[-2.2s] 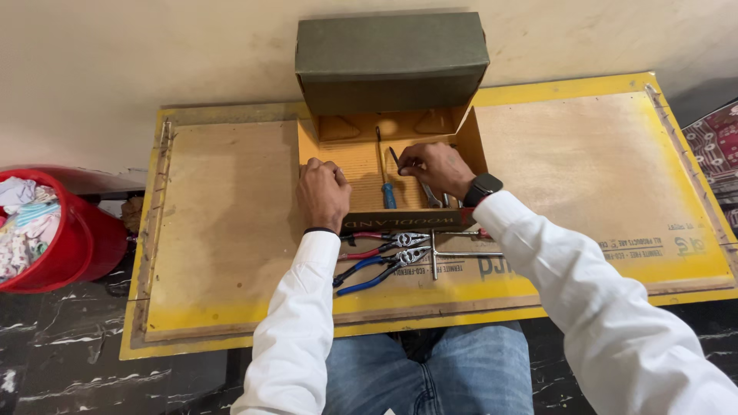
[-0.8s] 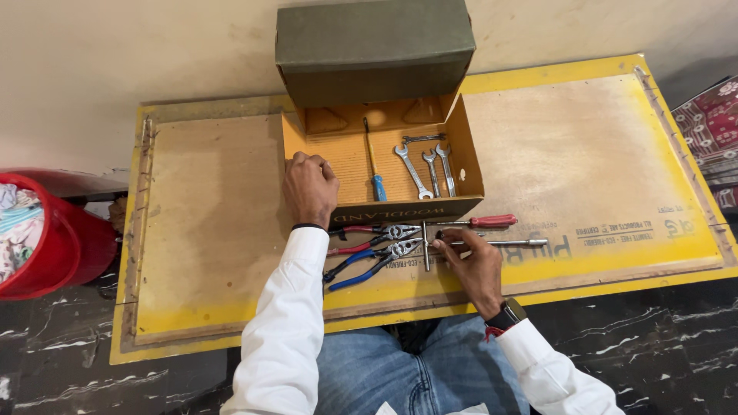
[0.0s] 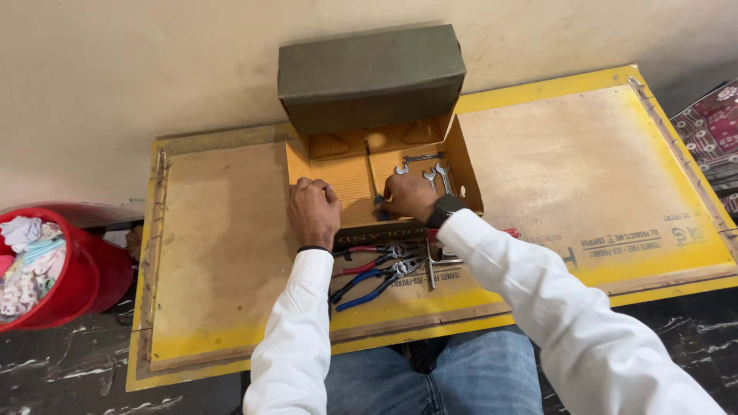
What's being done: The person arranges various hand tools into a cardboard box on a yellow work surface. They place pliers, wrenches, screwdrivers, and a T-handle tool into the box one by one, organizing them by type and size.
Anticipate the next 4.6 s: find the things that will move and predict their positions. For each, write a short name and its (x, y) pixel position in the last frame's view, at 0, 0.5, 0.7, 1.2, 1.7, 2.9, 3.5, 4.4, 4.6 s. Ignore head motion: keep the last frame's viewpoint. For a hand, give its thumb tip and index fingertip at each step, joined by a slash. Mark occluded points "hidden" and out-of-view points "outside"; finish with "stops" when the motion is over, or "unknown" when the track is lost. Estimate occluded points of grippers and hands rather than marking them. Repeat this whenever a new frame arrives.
blue-handled screwdriver: (375, 187) (377, 185) (387, 178) (454, 233) (488, 246) (494, 257) stops
large silver open-end wrench: (404, 171) (404, 171) (404, 171) (404, 171) (404, 171) (410, 184) (408, 190) (453, 248) (471, 270)
right hand: (376, 209)/(389, 197) (373, 194)/(391, 190) (387, 181)/(398, 191) (462, 247)/(461, 235) (495, 252)/(496, 239) (412, 195)/(417, 185) (407, 198)/(418, 188) (451, 251)/(449, 243) (471, 275)/(471, 267)

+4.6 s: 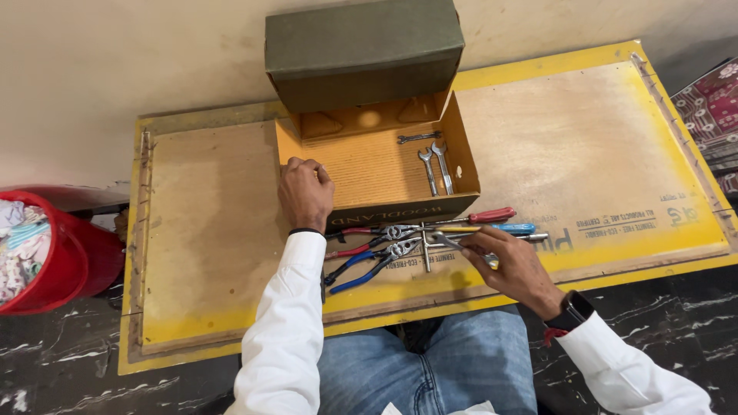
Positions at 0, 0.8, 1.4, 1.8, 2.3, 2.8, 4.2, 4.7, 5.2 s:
small silver open-end wrench: (429, 172) (429, 172) (429, 172) (424, 165) (410, 156) (448, 202) (463, 254) stops
right hand: (464, 253)/(464, 245) (476, 259)/(471, 249) (434, 168)/(437, 166) (425, 176)/(433, 164) (413, 167)/(419, 160) (460, 207)/(460, 204) (473, 264)/(464, 250) (476, 260)/(466, 248) (463, 227)/(463, 217)

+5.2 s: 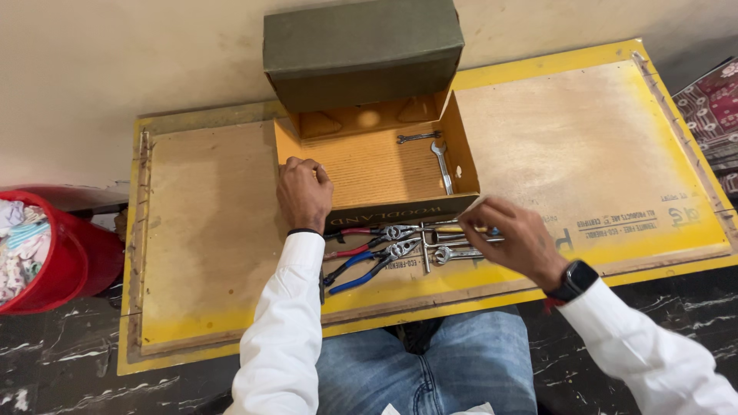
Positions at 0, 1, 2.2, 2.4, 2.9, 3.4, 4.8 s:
medium silver open-end wrench: (444, 168) (419, 169) (397, 160) (411, 145) (475, 238) (473, 246) (470, 251)
tiny dark open-end wrench: (419, 137) (419, 137) (419, 137) (419, 137) (419, 137) (419, 137) (411, 154)
right hand: (464, 228)/(464, 218) (427, 176)/(436, 166) (408, 169)/(407, 160) (425, 158)/(422, 152) (478, 248)/(478, 230) (479, 253)/(478, 236) (424, 145)/(419, 138)

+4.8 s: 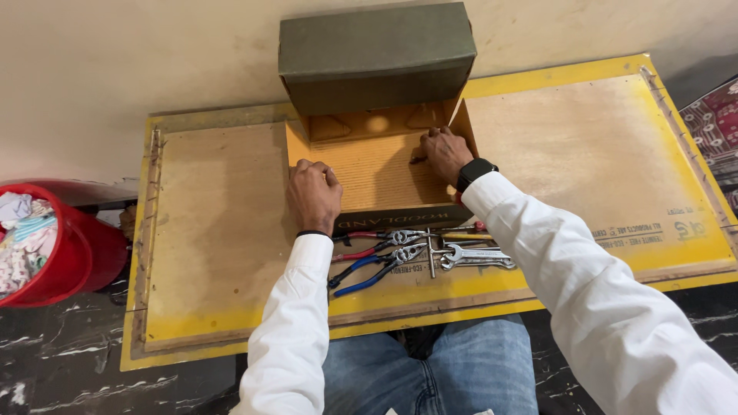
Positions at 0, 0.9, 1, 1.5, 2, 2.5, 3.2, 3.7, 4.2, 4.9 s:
tiny dark open-end wrench: (420, 158) (477, 243) (476, 244) hidden hidden hidden hidden hidden hidden hidden
blue-handled pliers: (383, 263) (383, 263) (383, 263) (383, 263) (383, 263) (388, 256) (404, 278) (369, 180) (341, 160) (339, 171)
left hand: (329, 172)/(326, 171) (330, 169)/(326, 169) (331, 167)/(326, 168) (331, 167)/(327, 167) (337, 176)/(338, 171) (391, 274)/(379, 249) (411, 281)/(406, 272) (359, 182)/(364, 173) (334, 154)/(333, 158) (325, 173)/(329, 173)
right hand: (433, 150)/(428, 142) (486, 242)/(480, 229) (487, 244)/(483, 233) (476, 256)/(472, 242) (422, 299)/(418, 287) (425, 296)/(420, 281) (414, 301)/(407, 282) (390, 200)/(388, 188) (352, 163)/(352, 164) (350, 183)/(354, 173)

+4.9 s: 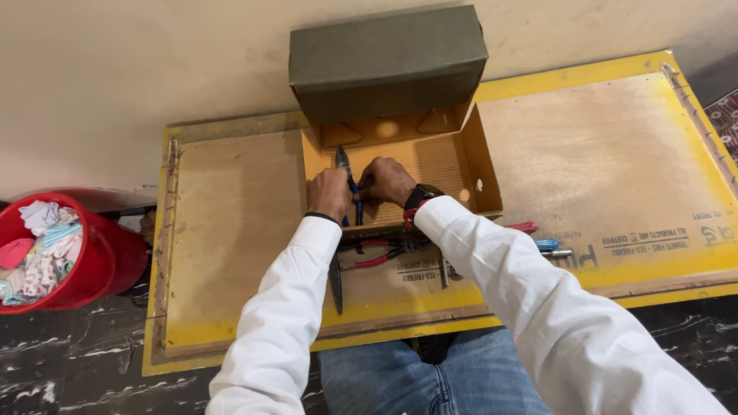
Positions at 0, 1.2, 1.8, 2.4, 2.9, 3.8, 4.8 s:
medium silver open-end wrench: (492, 285) (492, 285) (492, 285) (492, 285) (492, 285) (492, 285) (496, 267)
left hand: (335, 186)/(339, 186) (330, 197)/(335, 192) (330, 197)/(334, 190) (331, 191)/(338, 183) (331, 193)/(337, 188) (342, 199)/(343, 189) (340, 201)/(340, 191)
right hand: (359, 196)/(363, 186) (356, 208)/(350, 186) (359, 206)/(351, 187) (355, 210)/(354, 187) (353, 182)/(352, 173) (485, 273)/(485, 255) (483, 266)/(485, 252)

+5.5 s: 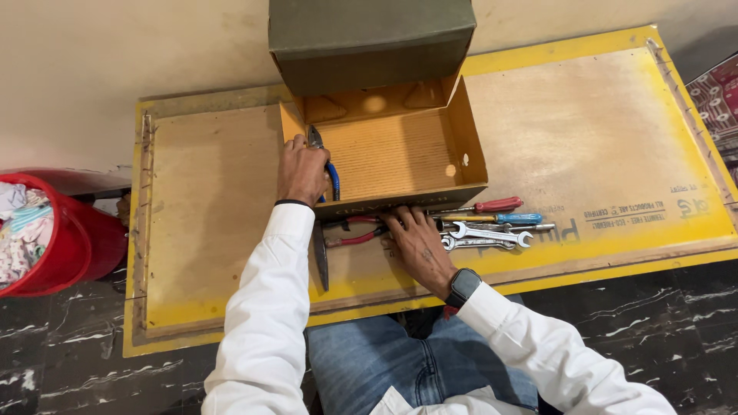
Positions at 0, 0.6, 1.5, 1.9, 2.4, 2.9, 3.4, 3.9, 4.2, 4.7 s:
red-handled pliers: (374, 228) (376, 239) (385, 133) (373, 158) (363, 162) (360, 157) (349, 158) stops
left hand: (324, 176)/(323, 167) (325, 175)/(323, 168) (320, 176)/(322, 165) (319, 174)/(323, 164) (321, 180)/(322, 168) (318, 176)/(320, 170) (330, 180)/(327, 165) (341, 187)/(326, 166) (340, 187)/(326, 166) (335, 176)/(329, 163)
right hand: (387, 239)/(384, 214) (398, 240)/(381, 223) (413, 131)/(399, 109) (389, 143)/(369, 135) (367, 145)/(365, 129) (367, 172)/(371, 156) (360, 181)/(358, 155) (360, 184)/(358, 155) (361, 185)/(359, 155) (367, 144)/(368, 131)

